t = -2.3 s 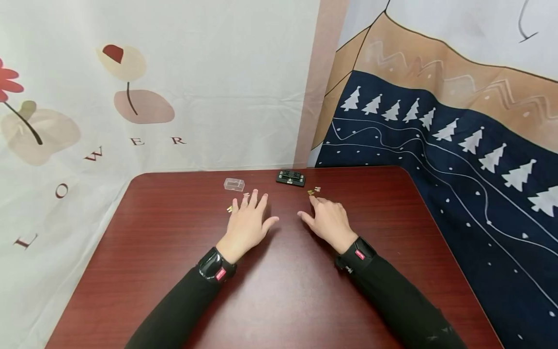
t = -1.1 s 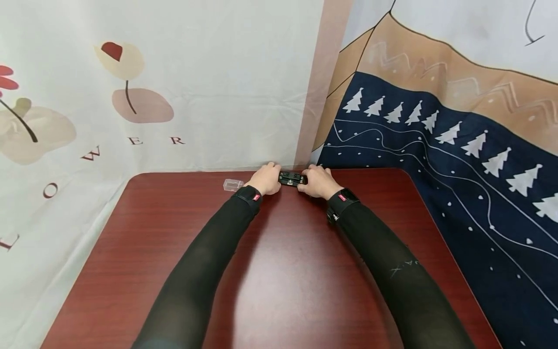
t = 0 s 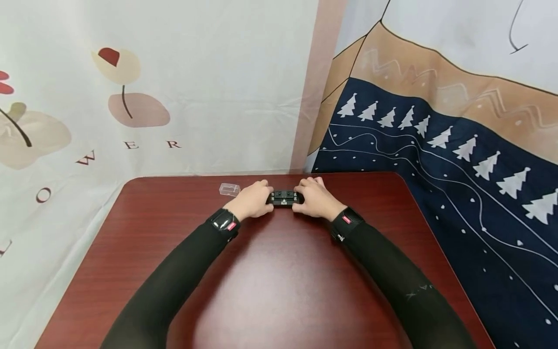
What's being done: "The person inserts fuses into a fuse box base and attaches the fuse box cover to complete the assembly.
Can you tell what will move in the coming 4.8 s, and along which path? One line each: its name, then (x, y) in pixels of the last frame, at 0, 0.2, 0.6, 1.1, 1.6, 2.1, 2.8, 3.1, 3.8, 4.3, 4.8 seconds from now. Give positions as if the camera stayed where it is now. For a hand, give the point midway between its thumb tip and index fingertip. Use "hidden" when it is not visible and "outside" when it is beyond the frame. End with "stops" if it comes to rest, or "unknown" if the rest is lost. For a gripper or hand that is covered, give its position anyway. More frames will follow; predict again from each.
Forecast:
black fuse box base: (285, 199) (282, 211) (279, 227) stops
left hand: (274, 200) (270, 212) (266, 230) (266, 233) stops
right hand: (296, 201) (294, 213) (292, 229) (291, 232) (291, 232) (298, 218) (321, 193) stops

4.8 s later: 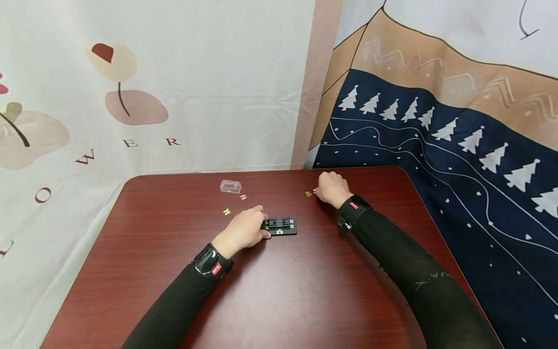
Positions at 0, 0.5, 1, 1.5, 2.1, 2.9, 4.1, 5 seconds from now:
small pinkish blade fuse: (315, 191) hidden hidden hidden (312, 186) (293, 204) (286, 216) (284, 216)
right hand: (322, 192) (321, 192) (321, 191) (320, 192) (316, 186) (297, 205) (287, 218) (285, 218)

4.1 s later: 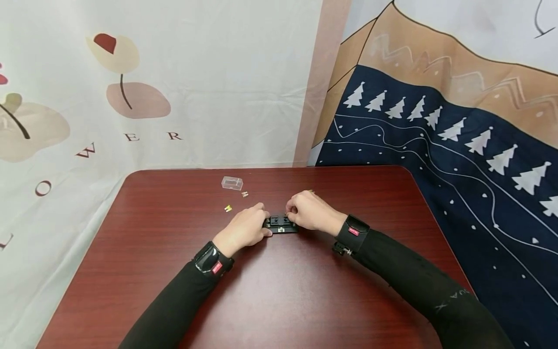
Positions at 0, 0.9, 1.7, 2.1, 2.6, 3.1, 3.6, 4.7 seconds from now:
right hand: (289, 216) (287, 216) (287, 217) (288, 218) (289, 218) (289, 218) (290, 213) (313, 186)

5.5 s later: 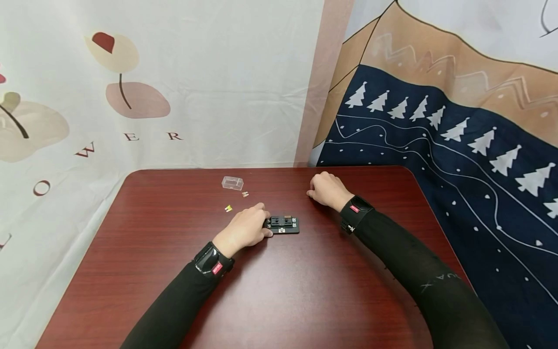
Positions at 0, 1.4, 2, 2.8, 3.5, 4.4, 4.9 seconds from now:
small yellow blade fuse: hidden hidden (306, 194) (293, 213) (287, 219) hidden hidden
right hand: (311, 193) (313, 192) (309, 196) (296, 214) (290, 223) stops

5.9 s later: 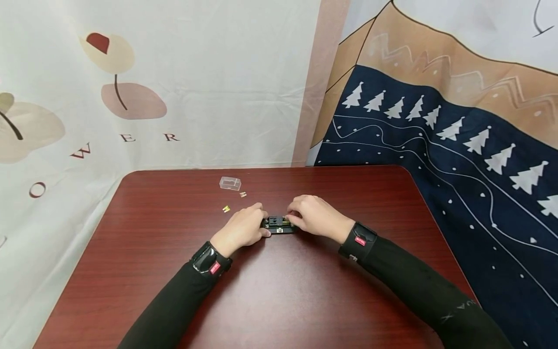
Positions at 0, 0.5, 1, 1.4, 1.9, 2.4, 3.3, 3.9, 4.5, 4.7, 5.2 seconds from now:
left hand: (271, 230) (271, 231) (270, 229) (270, 230) (270, 228) (250, 208) (226, 208) stops

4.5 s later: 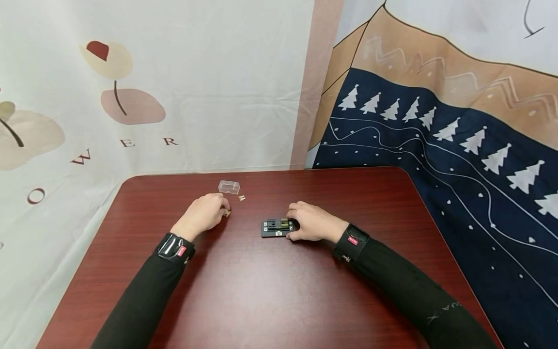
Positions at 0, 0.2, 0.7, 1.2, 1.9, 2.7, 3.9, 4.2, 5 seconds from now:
small yellow blade fuse: (227, 213) (227, 213) (226, 212) (238, 209) (265, 216) (273, 218) (273, 221) (273, 221) hidden
left hand: (227, 213) (227, 213) (224, 213) (235, 210) (264, 217) (270, 219) stops

